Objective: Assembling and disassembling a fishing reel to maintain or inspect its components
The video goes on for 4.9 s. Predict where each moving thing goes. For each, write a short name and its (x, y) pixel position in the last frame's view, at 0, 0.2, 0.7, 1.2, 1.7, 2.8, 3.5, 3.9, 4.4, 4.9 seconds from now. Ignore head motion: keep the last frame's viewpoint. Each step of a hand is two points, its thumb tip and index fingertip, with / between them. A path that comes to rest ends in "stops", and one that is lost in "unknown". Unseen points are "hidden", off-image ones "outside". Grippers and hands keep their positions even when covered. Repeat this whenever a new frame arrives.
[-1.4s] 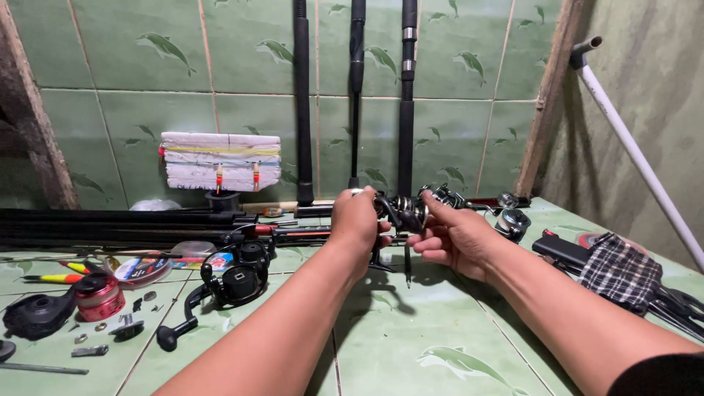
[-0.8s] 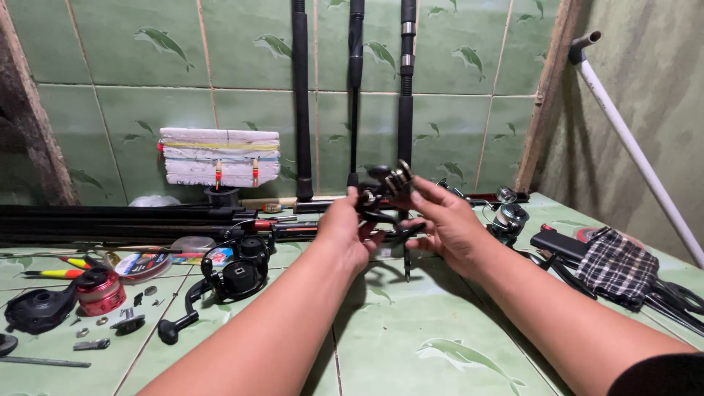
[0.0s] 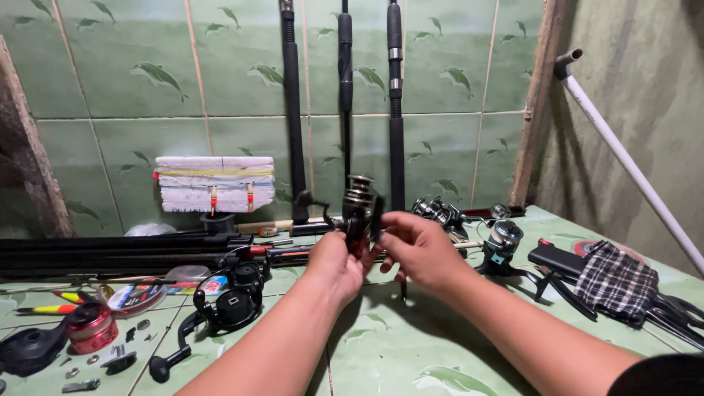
black and gold reel spool: (359, 190) (352, 186) (348, 188) (351, 189) (388, 213) (386, 222) (370, 224) (370, 226) (371, 223) (377, 224)
left hand: (344, 231)/(352, 230) (345, 229)/(359, 229) (333, 229)/(355, 232) (337, 226)/(354, 231) (350, 240)/(359, 247) (343, 226)/(349, 232) (323, 227)/(332, 233) (329, 219)/(338, 237) (319, 220)/(323, 232) (341, 212)/(335, 229)
right hand: (380, 238)/(375, 221) (371, 236)/(356, 221) (387, 231)/(372, 205) (384, 232)/(373, 206) (392, 206)/(398, 185) (401, 219)/(398, 201) (389, 218)/(384, 240) (385, 220)/(381, 219) (385, 221)/(377, 228) (383, 226)/(385, 238)

